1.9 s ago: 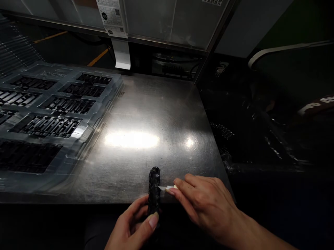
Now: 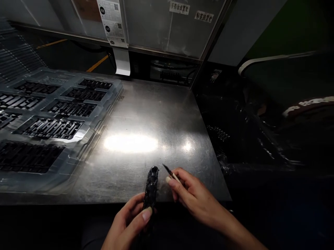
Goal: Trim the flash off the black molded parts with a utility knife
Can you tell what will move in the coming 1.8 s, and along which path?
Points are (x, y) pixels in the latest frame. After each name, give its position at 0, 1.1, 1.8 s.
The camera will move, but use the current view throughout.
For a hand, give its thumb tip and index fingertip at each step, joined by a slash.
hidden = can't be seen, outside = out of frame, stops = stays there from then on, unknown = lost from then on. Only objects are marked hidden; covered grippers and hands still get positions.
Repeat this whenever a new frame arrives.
slim utility knife: (175, 178) (170, 186) (176, 180)
right hand: (169, 180)/(171, 188) (166, 186)/(168, 197) (163, 177)/(170, 197)

